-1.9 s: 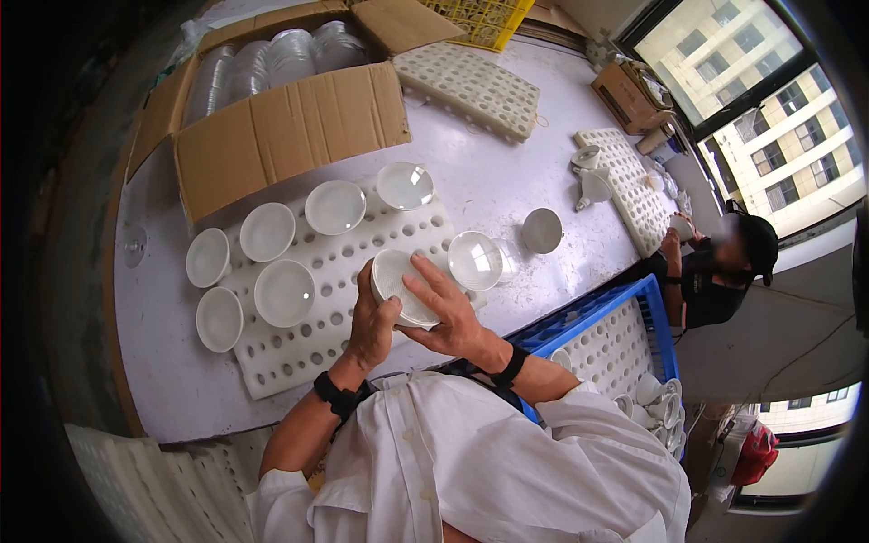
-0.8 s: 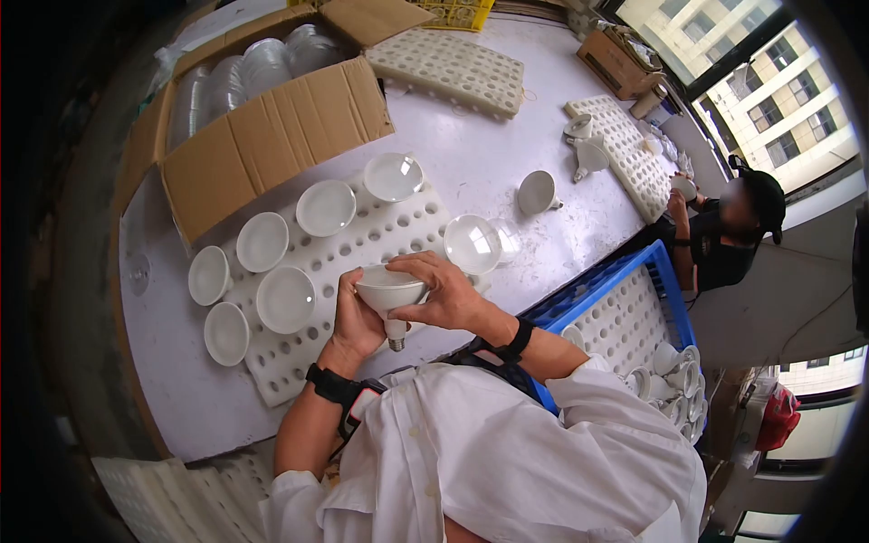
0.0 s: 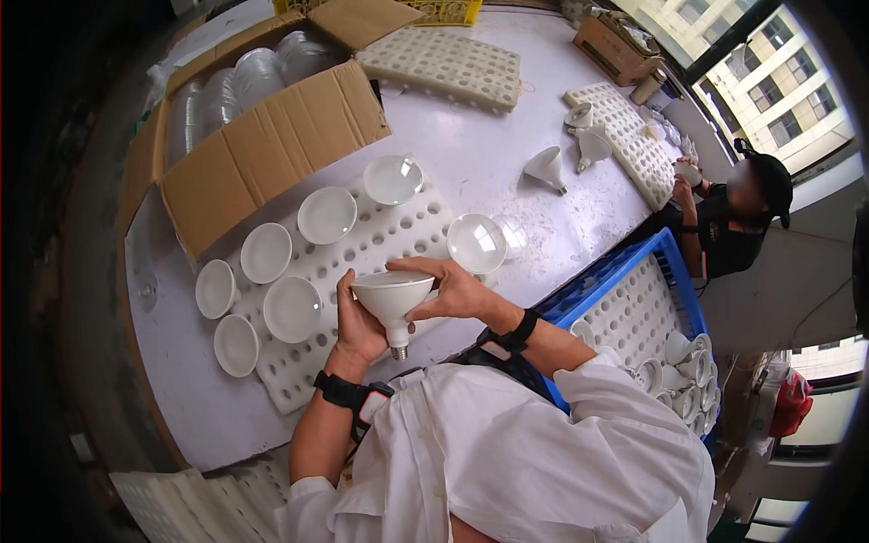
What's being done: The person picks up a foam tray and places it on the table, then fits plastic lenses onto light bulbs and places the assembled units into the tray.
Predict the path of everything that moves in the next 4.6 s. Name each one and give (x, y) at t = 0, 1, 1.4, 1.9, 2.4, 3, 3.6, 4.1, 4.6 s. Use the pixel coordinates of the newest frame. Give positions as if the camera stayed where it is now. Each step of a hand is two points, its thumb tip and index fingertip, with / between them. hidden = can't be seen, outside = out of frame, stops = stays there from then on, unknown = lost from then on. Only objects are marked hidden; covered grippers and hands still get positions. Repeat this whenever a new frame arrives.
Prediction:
white light bulb with lens: (392, 300) (402, 334) (370, 284) (364, 268) (362, 263) (354, 262) stops
white light bulb with lens: (477, 243) (477, 243) (477, 243) (477, 243) (477, 243) (477, 243) (468, 239) (426, 234) (421, 227)
white light bulb with lens: (546, 168) (546, 168) (546, 168) (565, 147) (544, 165) (536, 169) (510, 190) (472, 186) (383, 355)
left hand: (350, 269)/(397, 273) (410, 343)/(386, 299) (371, 288)/(348, 262) (357, 272)/(338, 265) (351, 268)/(338, 270) (444, 285)/(416, 276) (472, 242)/(454, 231) (430, 233)/(421, 245) (383, 354)/(364, 322)
right hand: (408, 318)/(394, 268) (406, 332)/(397, 304) (368, 278)/(369, 253) (559, 162)/(556, 162) (552, 186)/(559, 175) (510, 193)/(511, 183) (477, 216)/(478, 201) (458, 208)/(455, 194) (409, 338)/(375, 318)

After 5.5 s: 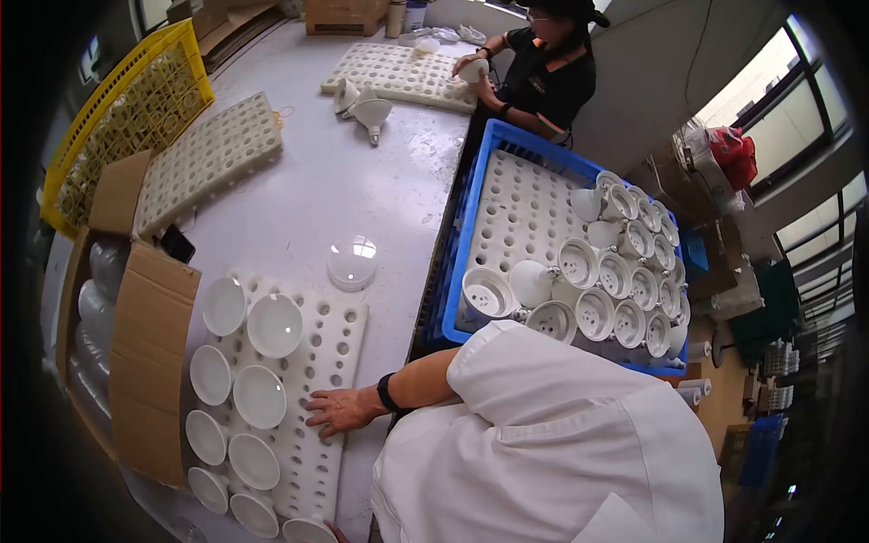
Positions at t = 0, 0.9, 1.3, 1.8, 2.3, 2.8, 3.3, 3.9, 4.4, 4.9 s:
white light bulb housing: (372, 115) (370, 118) (377, 115) (363, 115) (272, 388) (278, 418) (287, 415) (310, 377) (308, 391) (312, 392)
clear round plastic lens: (352, 263) (352, 263) (352, 263) (352, 263) (352, 263) (346, 265) (342, 258) (314, 357) (313, 377) (315, 379)
left hand: (331, 536)/(307, 534) (334, 497)/(343, 486) (366, 511)/(370, 512) (329, 463)/(322, 462) (309, 386)/(288, 372) (312, 415)/(299, 400) (316, 418)/(299, 409) (320, 400)/(297, 391) (321, 410)/(300, 403) (325, 412)/(307, 403)
right hand: (337, 427)/(324, 433) (375, 145)/(383, 142) (369, 135)/(381, 141) (346, 135)/(354, 141) (317, 406)/(312, 386) (356, 287)/(327, 247) (349, 279)/(327, 234) (341, 390)/(265, 346) (342, 414)/(265, 375) (340, 418)/(268, 374)

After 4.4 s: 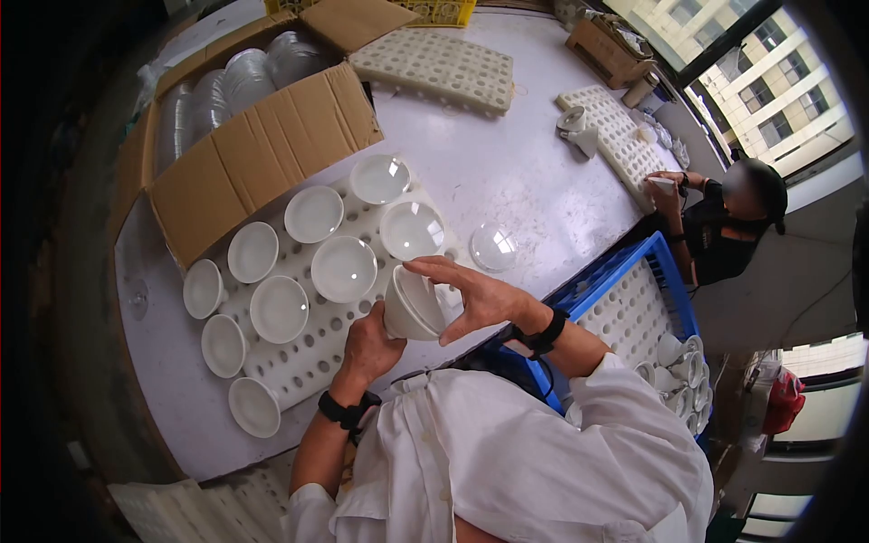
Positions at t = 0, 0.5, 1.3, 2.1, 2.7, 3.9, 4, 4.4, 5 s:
white light bulb housing: (410, 305) (410, 309) (404, 295) (409, 297) (412, 307) (385, 303) (387, 300) (396, 301) (416, 308)
clear round plastic lens: (421, 299) (419, 302) (417, 282) (423, 287) (423, 302) (372, 301) (369, 296) (384, 301) (409, 311)
left hand: (401, 328)/(390, 308) (401, 333)/(392, 313) (418, 326)/(392, 273) (439, 324)/(385, 262) (404, 316)/(390, 261) (346, 299)/(384, 280) (343, 294)/(387, 280) (362, 298)/(382, 278) (410, 322)/(395, 271)
right hand: (443, 348)/(408, 263) (439, 350)/(407, 265) (423, 333)/(408, 260) (421, 324)/(417, 270) (420, 335)/(407, 295) (410, 336)/(411, 242) (408, 337)/(408, 246) (428, 325)/(418, 260) (436, 322)/(431, 270)

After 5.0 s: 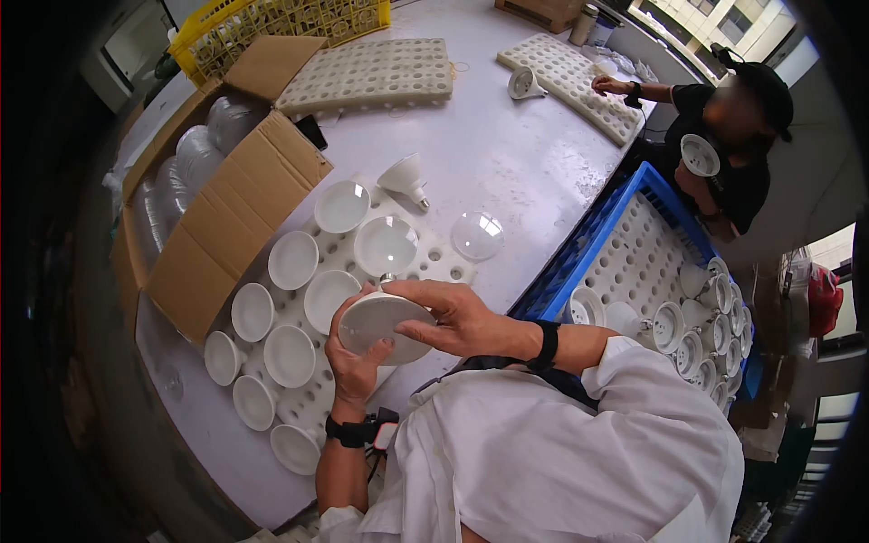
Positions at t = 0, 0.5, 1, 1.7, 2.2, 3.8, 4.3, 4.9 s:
white light bulb housing: (386, 327) (397, 324) (399, 356) (353, 420) (335, 407) stops
white light bulb housing: (524, 84) (524, 84) (524, 84) (524, 84) (524, 84) (524, 84) (523, 78) (490, 92)
clear round plastic lens: (384, 330) (375, 325) (360, 375) (347, 426) (334, 407) stops
left hand: (389, 339)/(364, 296) (354, 314)/(370, 295) (368, 334)/(371, 302) (339, 432)/(346, 407) (324, 407)/(324, 402) (368, 413)/(374, 428) (359, 376)/(367, 388) (370, 326)/(371, 326)
right hand: (408, 335)/(387, 288) (416, 353)/(388, 274) (418, 377)/(380, 311) (371, 424)/(319, 389) (398, 328)/(373, 315) (417, 189)/(428, 165) (543, 98)/(544, 82) (500, 119)/(499, 125)

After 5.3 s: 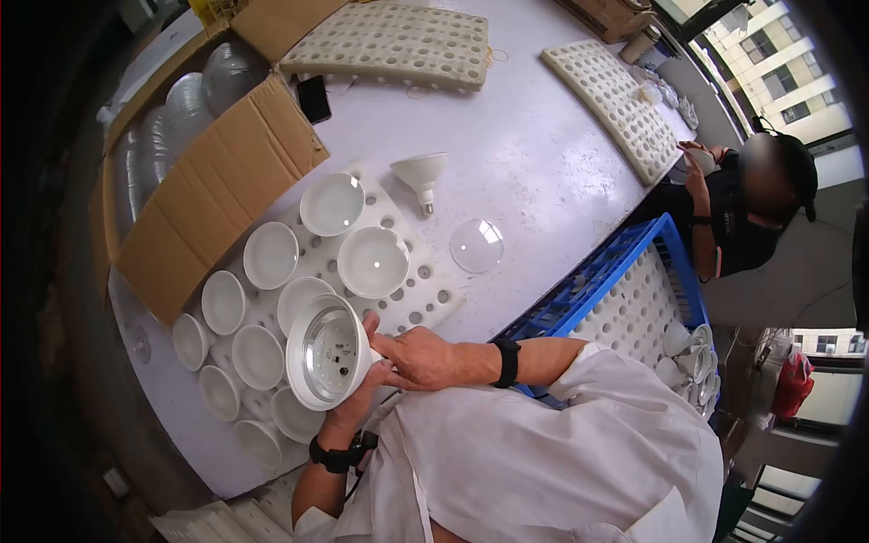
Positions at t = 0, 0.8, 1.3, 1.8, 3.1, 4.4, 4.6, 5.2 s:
white light bulb housing: (329, 352) (301, 408) (297, 398) (328, 393) (372, 383) (369, 390) (364, 387) (368, 381)
clear round plastic lens: (477, 246) (464, 248) (480, 231) (485, 331) (378, 377) (380, 373) (371, 373) (369, 365)
left hand: (391, 367)/(372, 320) (329, 417)/(322, 406) (331, 410)/(315, 393) (366, 401)/(349, 378) (380, 398)/(361, 379) (393, 416)/(331, 369) (361, 408)/(337, 359) (362, 398)/(342, 354)
right hand: (376, 375)/(370, 347) (473, 275)/(460, 220) (484, 244)/(476, 193) (585, 360)/(451, 276) (404, 438)/(354, 364) (391, 417)/(363, 371) (395, 424)/(349, 377) (382, 415)/(348, 374)

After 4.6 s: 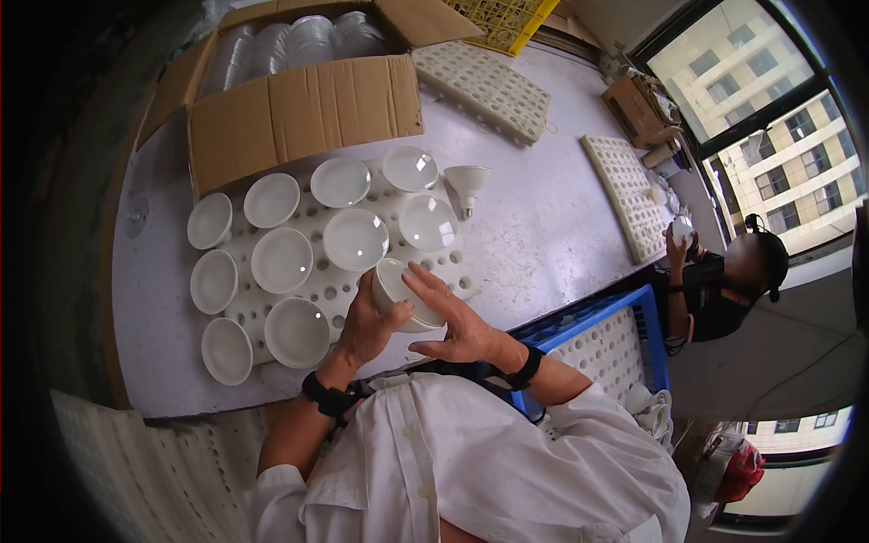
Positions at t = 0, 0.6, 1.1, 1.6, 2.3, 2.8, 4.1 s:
white light bulb housing: (406, 297) (413, 293) (413, 309) (412, 297) (414, 302) (414, 319) (398, 340)
clear round plastic lens: (410, 293) (415, 285) (417, 292) (415, 288) (416, 294) (420, 304) (398, 339)
left hand: (407, 304)/(390, 267) (412, 295)/(397, 263) (380, 274)/(408, 272) (414, 294)/(406, 271) (417, 301)/(404, 276) (382, 282)/(415, 295) (396, 354)/(388, 317)
right hand: (418, 345)/(409, 272) (410, 331)/(413, 266) (421, 335)/(415, 272) (413, 327)/(413, 273) (414, 336)/(413, 280) (422, 345)/(416, 284) (405, 371)/(402, 316)

